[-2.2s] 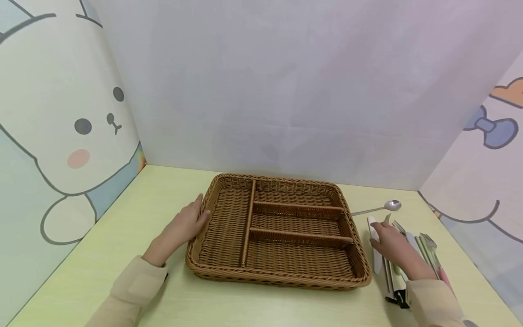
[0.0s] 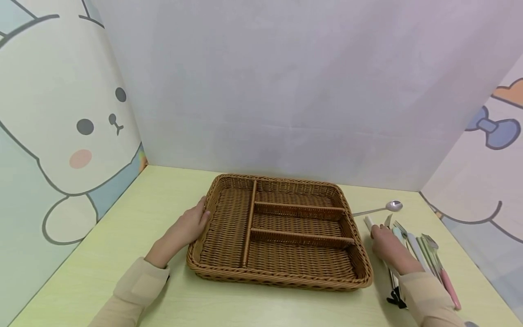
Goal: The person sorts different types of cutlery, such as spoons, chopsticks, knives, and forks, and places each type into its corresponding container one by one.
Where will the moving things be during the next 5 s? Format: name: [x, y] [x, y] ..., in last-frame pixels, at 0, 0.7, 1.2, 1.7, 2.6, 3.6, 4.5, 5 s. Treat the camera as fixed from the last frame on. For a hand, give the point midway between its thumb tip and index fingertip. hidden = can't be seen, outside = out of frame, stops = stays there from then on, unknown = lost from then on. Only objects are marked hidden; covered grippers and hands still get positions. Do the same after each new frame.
white plastic knife: [378, 243] [374, 231] [361, 227] [338, 235] [316, 259] [312, 266] stops
right hand: [380, 245] [375, 236] [364, 235] [341, 244] [315, 268] [309, 274] [325, 253] [354, 235]

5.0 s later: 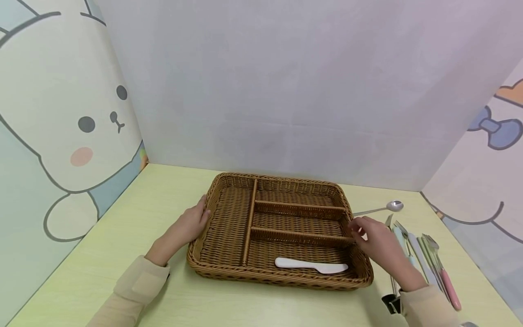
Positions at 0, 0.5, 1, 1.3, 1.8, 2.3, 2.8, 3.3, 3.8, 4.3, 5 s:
brown-handled metal chopstick: [388, 258] [388, 258] [388, 258] [388, 257] [387, 257] [386, 257] [383, 258] [384, 253] [380, 240] [368, 228] [341, 216]
right hand: [355, 235] [376, 237] [386, 242] [388, 246] [387, 247] [386, 249] [383, 254] [380, 251] [378, 243] [371, 233] [342, 222]

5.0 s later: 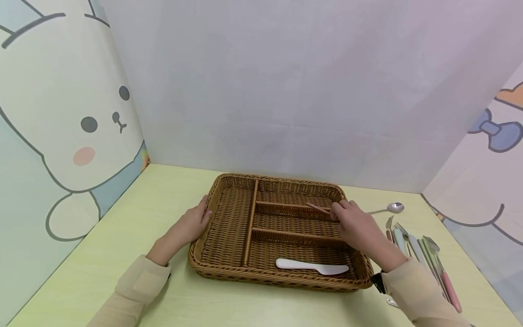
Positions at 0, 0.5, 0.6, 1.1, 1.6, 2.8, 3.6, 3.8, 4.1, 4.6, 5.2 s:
brown-handled metal chopstick: [342, 217] [325, 218] [321, 220] [311, 226] [307, 229] [304, 234] stops
right hand: [343, 223] [322, 223] [318, 226] [307, 234] [305, 236] [304, 230] [333, 214] [346, 215] [365, 219] [386, 235] [393, 241]

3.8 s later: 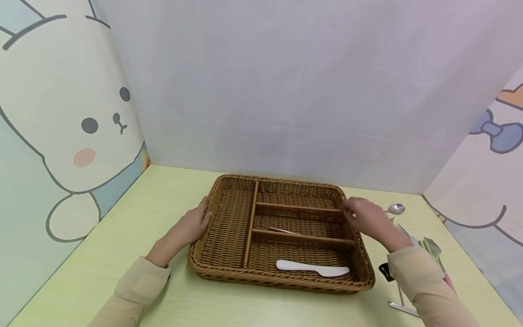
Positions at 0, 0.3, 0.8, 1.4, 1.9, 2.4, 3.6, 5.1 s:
brown-handled metal chopstick: [393, 253] [393, 253] [393, 253] [393, 253] [393, 261] [391, 261] [386, 250] [357, 224]
right hand: [347, 216] [365, 220] [387, 236] [393, 242] [391, 245] [390, 248] [380, 237] [331, 219]

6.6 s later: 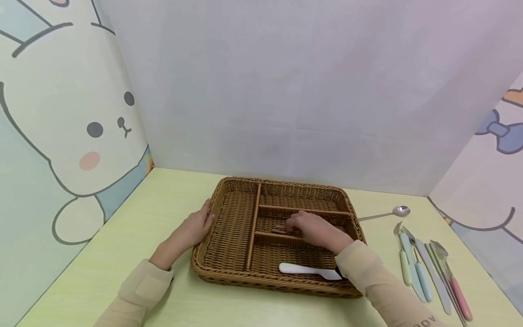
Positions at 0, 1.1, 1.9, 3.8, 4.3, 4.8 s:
right hand: [296, 236] [297, 235] [306, 222] [404, 253] unknown

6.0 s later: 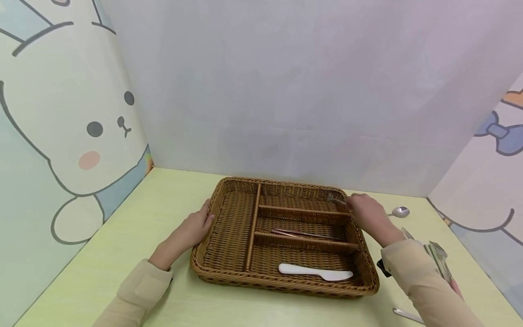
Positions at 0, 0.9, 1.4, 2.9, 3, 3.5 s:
green-handled fork: [356, 207] [319, 205] [313, 205] hidden hidden hidden
right hand: [355, 213] [323, 209] [315, 213] [315, 206] [319, 203] [350, 198]

